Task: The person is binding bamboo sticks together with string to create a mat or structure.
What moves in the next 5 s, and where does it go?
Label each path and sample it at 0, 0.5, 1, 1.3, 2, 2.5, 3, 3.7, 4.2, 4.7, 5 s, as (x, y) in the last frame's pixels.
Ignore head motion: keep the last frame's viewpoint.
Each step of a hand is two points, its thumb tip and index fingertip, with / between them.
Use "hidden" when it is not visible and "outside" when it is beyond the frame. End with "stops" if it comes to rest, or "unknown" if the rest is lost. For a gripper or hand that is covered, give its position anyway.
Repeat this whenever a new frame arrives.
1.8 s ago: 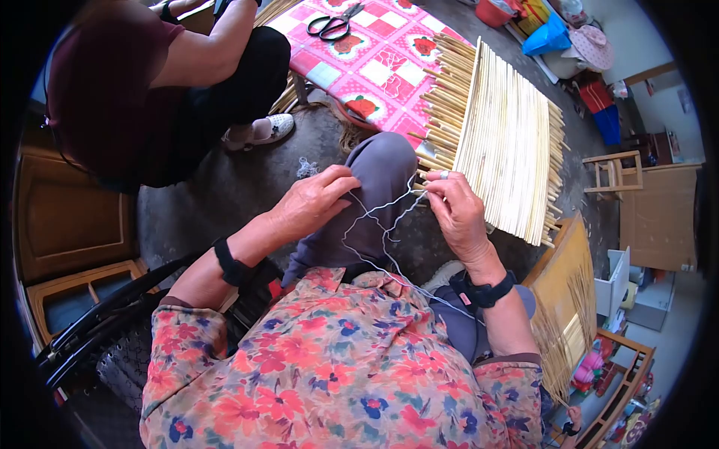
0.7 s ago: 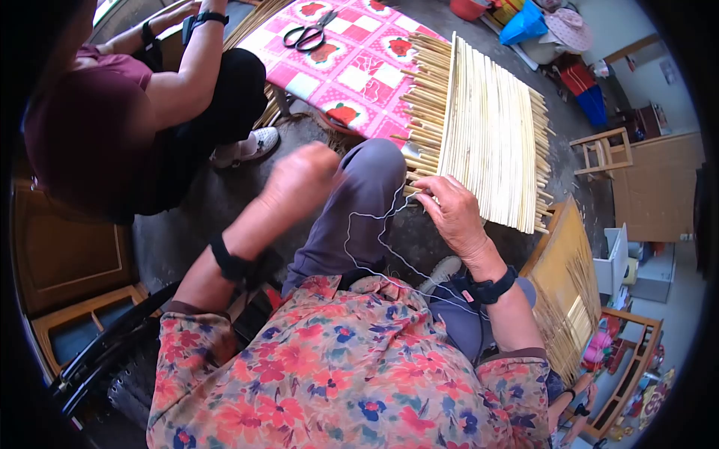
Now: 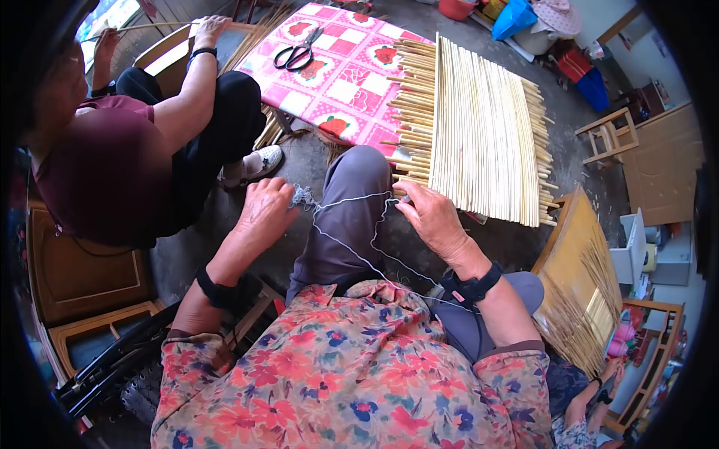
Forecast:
white string: (373, 224) (383, 236) (402, 231) (377, 249) (392, 244) (401, 229) (412, 237) (443, 264) (446, 258) (440, 261) (436, 261)
left hand: (297, 209)/(295, 192) (389, 195)/(388, 191) (387, 170)/(389, 180) (381, 182)/(380, 188) (380, 177)/(381, 183) (388, 183)/(388, 188) (397, 170)/(407, 149) (459, 217)/(458, 217) (462, 209)/(463, 209) (464, 219)/(463, 221) (462, 215)/(463, 219)
right hand: (401, 208)/(402, 190) (418, 216)/(420, 209) (406, 195)/(407, 187) (413, 198)/(415, 184) (442, 192)/(439, 179) (424, 200)/(415, 186) (441, 217)/(439, 207) (475, 219)/(473, 209) (476, 223)/(474, 214) (477, 211)/(474, 209) (490, 206)/(476, 191)

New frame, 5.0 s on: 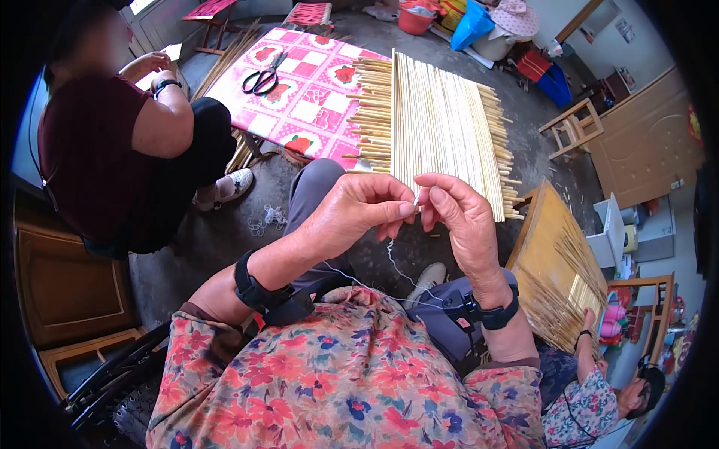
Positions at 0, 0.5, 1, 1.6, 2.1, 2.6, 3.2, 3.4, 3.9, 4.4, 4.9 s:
white string: (391, 249) (388, 250) (387, 251) (386, 252) (397, 247) (420, 260) (426, 238) (414, 257) (462, 291) (415, 247) (372, 246)
left hand: (409, 204)/(411, 208) (408, 202)/(409, 208) (409, 208)/(409, 212) (408, 210)/(409, 216) (410, 178)/(415, 179) (429, 167)/(436, 172) (352, 115)/(360, 118) (412, 159)/(417, 160) (278, 102)/(292, 96) (244, 181)/(235, 183) (449, 276)/(450, 273)
right hand: (435, 193)/(422, 182) (429, 202)/(422, 185) (423, 203)/(419, 201) (427, 197)/(421, 199) (451, 186)/(420, 169) (440, 189)/(407, 187) (449, 257)/(441, 245) (476, 215)/(465, 188) (501, 261)/(490, 256) (482, 293)/(476, 294) (473, 279)/(467, 269)

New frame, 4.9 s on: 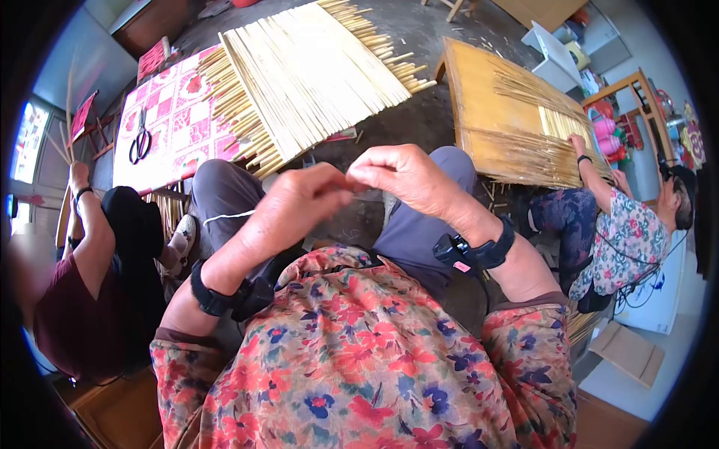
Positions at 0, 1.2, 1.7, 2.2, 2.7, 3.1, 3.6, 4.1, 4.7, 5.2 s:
white string: (234, 216) (268, 188) (335, 195) (401, 172) (373, 179) (376, 188) (374, 188) (363, 185) (381, 176) (368, 177)
left hand: (336, 189)/(339, 184) (194, 134)/(203, 129) (308, 157)/(319, 147) (190, 115)/(202, 109) (218, 142)/(223, 141) (210, 150)/(215, 149) (210, 150)/(215, 150) unknown
right hand: (365, 174)/(357, 168) (454, 217)/(453, 208) (318, 195)/(295, 153) (490, 208)/(481, 205) (480, 203)/(477, 192) (474, 218)/(477, 212) (467, 213)/(468, 207) (465, 212)/(467, 210) (501, 208)/(505, 208) (529, 200)/(530, 197)

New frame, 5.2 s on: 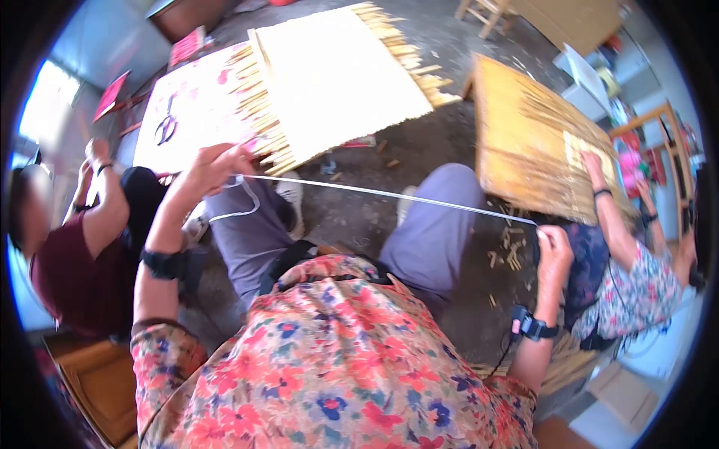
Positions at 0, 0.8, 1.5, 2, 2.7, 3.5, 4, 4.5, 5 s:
white string: (376, 193) (319, 205) (356, 125) (319, 53) (385, 92) (331, 193) (262, 230) (245, 230) (272, 207)
left hand: (239, 149)/(250, 155) (318, 219)/(322, 187) (182, 115)/(181, 117) (156, 90)/(157, 88) (173, 117)/(174, 115) (191, 134)/(191, 129) (206, 206)/(203, 201) (204, 234)/(207, 233) (206, 162)/(208, 142)
right hand: (543, 235)/(544, 232) (347, 214)/(341, 201) (543, 185)/(542, 186) (610, 150)/(604, 146) (661, 204)/(658, 191) (605, 234)/(598, 231) (492, 164)/(489, 151) (267, 189)/(260, 184) (289, 169)/(284, 162)

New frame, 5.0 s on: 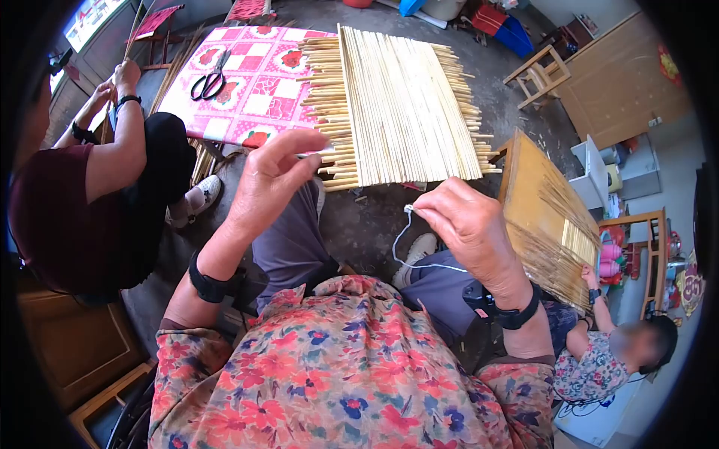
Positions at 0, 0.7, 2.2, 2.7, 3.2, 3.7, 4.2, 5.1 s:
white string: (398, 241) (374, 250) (372, 255) (383, 252) (388, 252) (386, 259) stops
left hand: (318, 162)/(325, 141) (394, 206)/(392, 204) (409, 198)/(407, 198) (401, 197)/(400, 199) (412, 192)/(411, 192) (407, 194)/(413, 199) (409, 192)/(409, 200) (407, 196)/(409, 204)
right hand: (424, 214)/(427, 208) (448, 201)/(443, 187) (424, 208)/(426, 192) (460, 177)/(456, 175) (433, 199)/(436, 189) (420, 210)/(422, 200) (427, 209)/(427, 199) (419, 198)/(419, 195)

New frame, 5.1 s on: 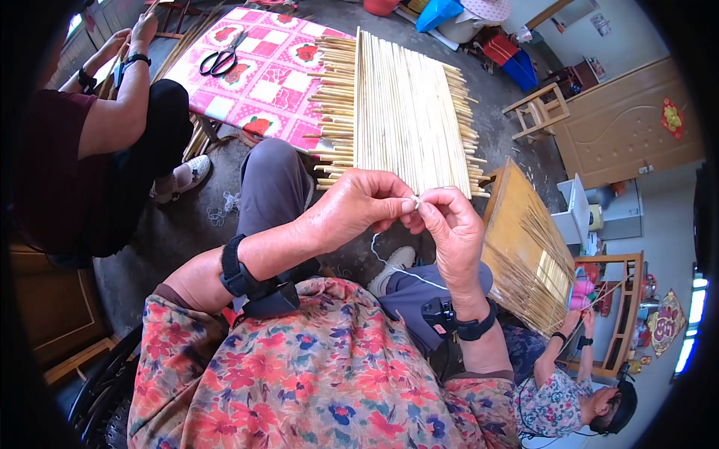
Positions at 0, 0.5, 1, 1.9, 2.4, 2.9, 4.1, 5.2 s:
left hand: (412, 203)/(412, 210) (408, 196)/(407, 202) (409, 195)/(409, 204) (411, 198)/(408, 203) (413, 201)/(411, 205) (414, 208)/(413, 211) (423, 218)/(422, 220) (419, 217)/(416, 218)
right hand: (421, 207)/(422, 203) (434, 197)/(431, 192) (425, 196)/(420, 195) (435, 198)/(435, 189) (424, 209)/(422, 198) (431, 200)/(426, 200) (433, 215)/(434, 211) (434, 211)/(432, 207)

